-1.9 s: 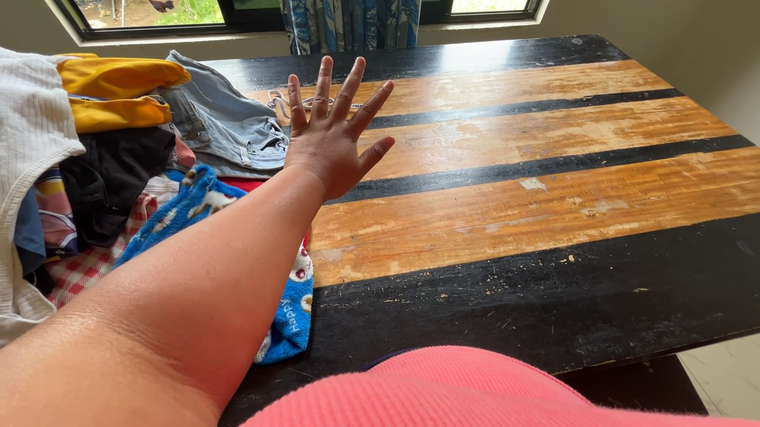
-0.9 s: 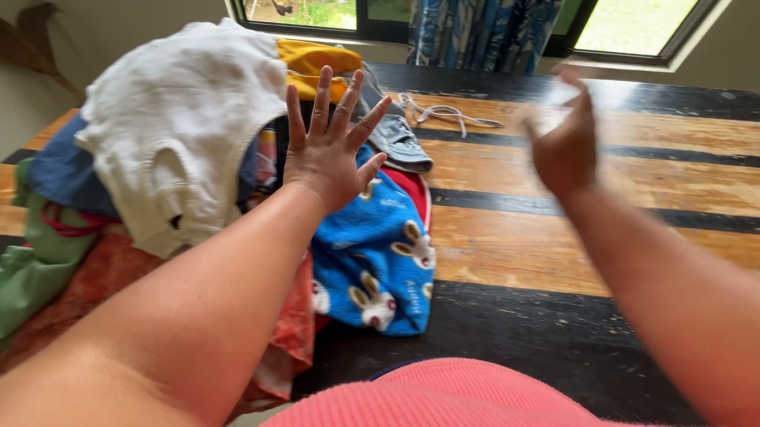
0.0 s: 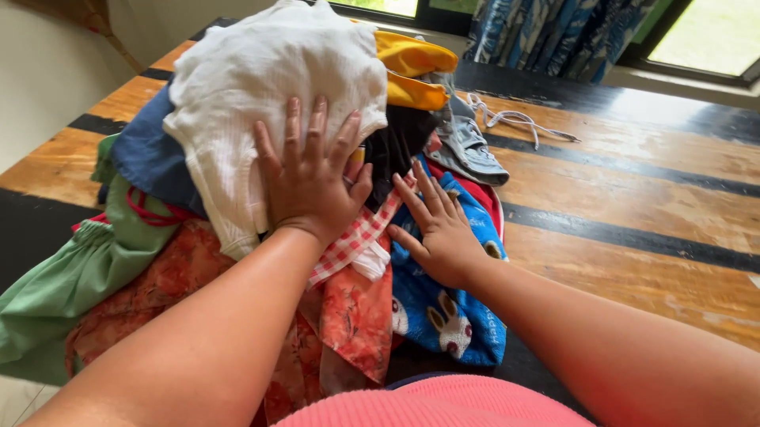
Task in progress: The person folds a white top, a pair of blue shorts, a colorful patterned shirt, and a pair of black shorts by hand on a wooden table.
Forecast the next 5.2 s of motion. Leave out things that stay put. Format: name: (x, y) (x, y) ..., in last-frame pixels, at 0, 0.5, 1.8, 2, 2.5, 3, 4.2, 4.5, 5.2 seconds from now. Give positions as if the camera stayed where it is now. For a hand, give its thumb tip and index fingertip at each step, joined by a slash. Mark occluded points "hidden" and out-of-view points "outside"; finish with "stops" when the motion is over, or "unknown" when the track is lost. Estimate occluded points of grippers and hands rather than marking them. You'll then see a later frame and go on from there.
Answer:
white ribbed top: (273, 107) (250, 116) (467, 216) (493, 246) (528, 271) (563, 271) outside outside outside
blue shorts with white drawstring: (154, 154) (154, 154) (376, 244) (402, 262) (433, 291) stops
left hand: (363, 166)/(352, 113) (340, 162)/(322, 116) (515, 330)/(505, 247) (543, 371)/(511, 284) (578, 344)/(566, 317) (600, 287)/(558, 277) outside/(742, 259) outside (656, 396)/(634, 362)
right hand: (391, 232)/(396, 179) (424, 281)/(424, 231) (632, 238)/(605, 229) (651, 255)/(627, 248) (637, 395)/(605, 337) (650, 348)/(612, 308) outside outside outside

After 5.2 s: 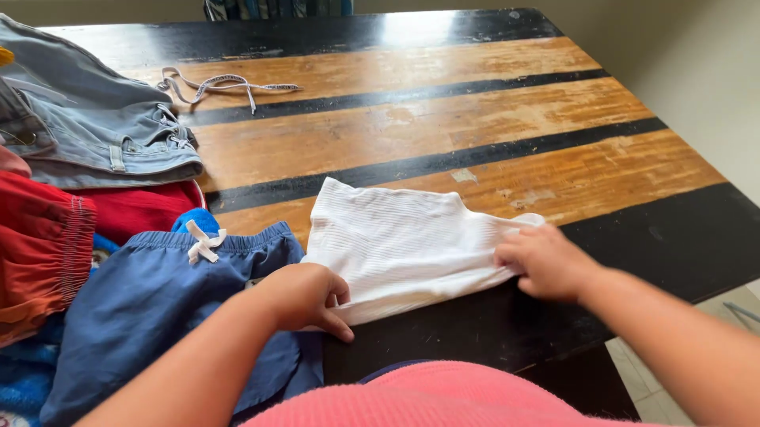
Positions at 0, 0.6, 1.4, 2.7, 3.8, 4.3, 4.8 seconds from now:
white ribbed top: (410, 249) (376, 242) (453, 277) stops
left hand: (351, 336)/(342, 308) (352, 242)/(335, 202) (402, 324)/(375, 259) (370, 218)/(352, 180) (403, 235)/(382, 192) (347, 265)/(319, 222) (340, 270)/(303, 227)
right hand: (522, 280)/(502, 266) (429, 268)/(441, 228) (357, 255)/(343, 228) (368, 190)/(370, 157) (431, 214)/(428, 179) (464, 268)/(471, 233) (462, 262)/(465, 226)

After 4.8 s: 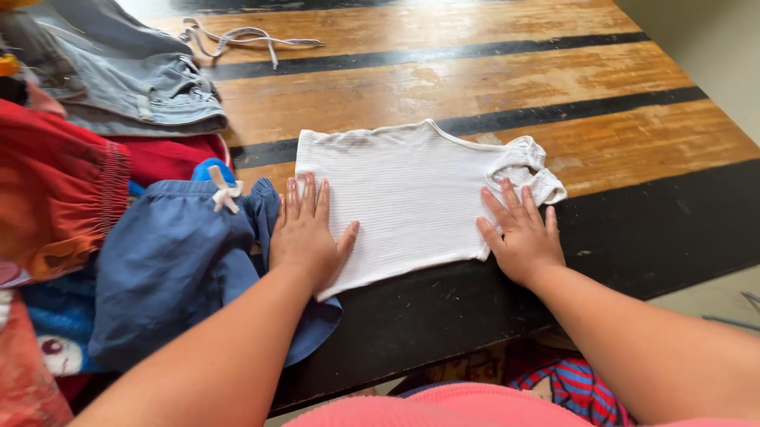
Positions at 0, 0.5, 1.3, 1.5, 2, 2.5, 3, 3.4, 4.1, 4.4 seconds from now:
blue shorts with white drawstring: (184, 267) (184, 267) (184, 267) (184, 267) (184, 267) (191, 294) outside (170, 230) stops
blue bunny-print fleece garment: (57, 326) (57, 326) (57, 326) (57, 326) (57, 326) (57, 326) (154, 232) (143, 350) stops
left hand: (356, 224)/(321, 179) (359, 233)/(321, 187) (383, 244)/(346, 200) (384, 249)/(343, 204) (442, 264)/(421, 219) (262, 260)/(254, 235) (102, 176)/(85, 146) (265, 215)/(207, 183) (415, 283)/(368, 230) (459, 235)/(419, 189)
right hand: (480, 226)/(486, 191) (487, 238)/(490, 202) (455, 243)/(449, 202) (455, 242)/(449, 202) (447, 266)/(438, 221) (460, 253)/(457, 209) (421, 261)/(412, 220) (428, 269)/(418, 227) (493, 274)/(501, 224) (460, 254)/(455, 205)

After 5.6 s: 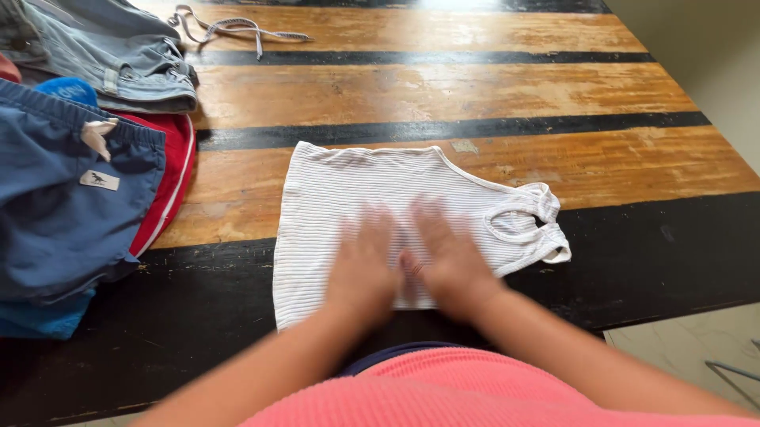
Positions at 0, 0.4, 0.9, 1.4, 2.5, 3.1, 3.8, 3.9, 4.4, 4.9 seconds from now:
white ribbed top: (392, 225) (392, 225) (391, 256) (398, 246) (398, 256) (393, 256) (396, 250) stops
left hand: (396, 255)/(382, 213) (311, 250)/(289, 203) (294, 317)/(302, 305) (287, 281)/(284, 272) (299, 272)/(298, 260) (302, 264)/(275, 252) (289, 260)/(278, 233) (292, 258)/(284, 232) (290, 266)/(287, 242) (298, 275)/(298, 233)
right hand: (405, 258)/(419, 210) (492, 249)/(496, 212) (506, 281)/(495, 264) (500, 281)/(505, 263) (444, 288)/(451, 262) (458, 276)/(462, 279) (459, 272)/(471, 268) (456, 270)/(470, 266) (453, 265)/(469, 266) (426, 274)/(435, 238)

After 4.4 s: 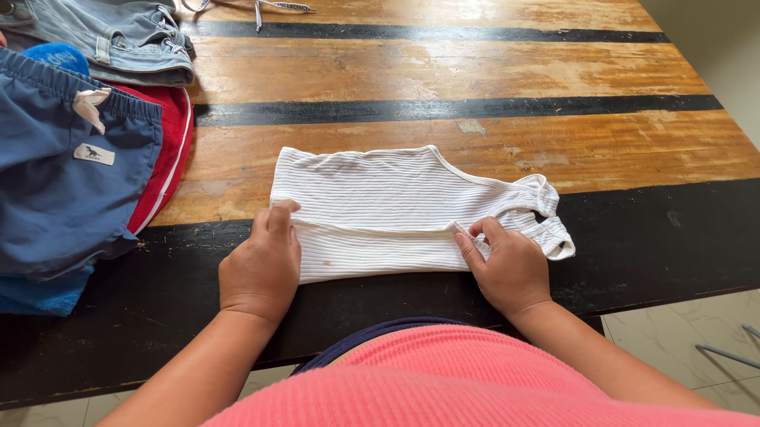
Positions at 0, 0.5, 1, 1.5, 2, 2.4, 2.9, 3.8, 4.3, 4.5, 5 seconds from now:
white ribbed top: (401, 216) (404, 212) (404, 212) (404, 212) (391, 227) (391, 225) (399, 238) (407, 238) stops
left hand: (295, 235)/(291, 210) (302, 243)/(303, 201) (371, 272)/(352, 213) (354, 275)/(333, 215) (300, 172)/(304, 161) (275, 179)/(267, 168) (271, 236)/(273, 233) (367, 236)/(357, 191) (365, 238)/(358, 192) (366, 236)/(358, 192) (411, 250)/(402, 197)
right hand: (457, 238)/(473, 239) (431, 244)/(441, 209) (438, 266)/(444, 214) (457, 272)/(476, 218) (430, 171)/(424, 154) (438, 205)/(443, 195) (442, 243)/(443, 232) (386, 216)/(394, 213) (496, 132)/(489, 149) (552, 128)/(547, 134) (378, 239)/(377, 193)

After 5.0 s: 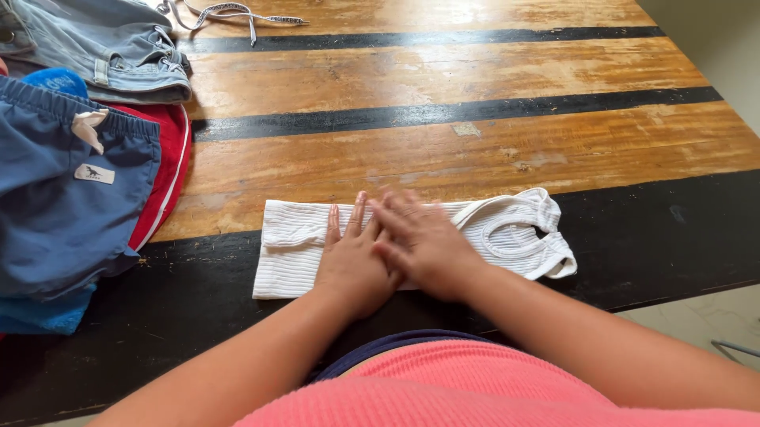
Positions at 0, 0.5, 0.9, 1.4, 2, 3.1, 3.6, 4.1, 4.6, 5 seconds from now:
white ribbed top: (413, 246) (413, 246) (413, 246) (409, 247) (328, 233) (401, 251) stops
left hand: (411, 257)/(401, 204) (319, 236)/(291, 188) (330, 264)/(304, 209) (301, 243)/(268, 236) (220, 185)/(215, 182) (379, 269)/(377, 213) (388, 269)/(346, 205) (398, 257)/(380, 204) (392, 256)/(362, 195) (383, 228)/(322, 189)
right hand: (378, 247)/(375, 201) (442, 217)/(448, 170) (418, 274)/(418, 222) (417, 274)/(416, 222) (371, 275)/(366, 222) (460, 210)/(460, 179) (437, 241)/(454, 197) (404, 238)/(405, 196) (373, 257)/(376, 206) (440, 221)/(458, 179)

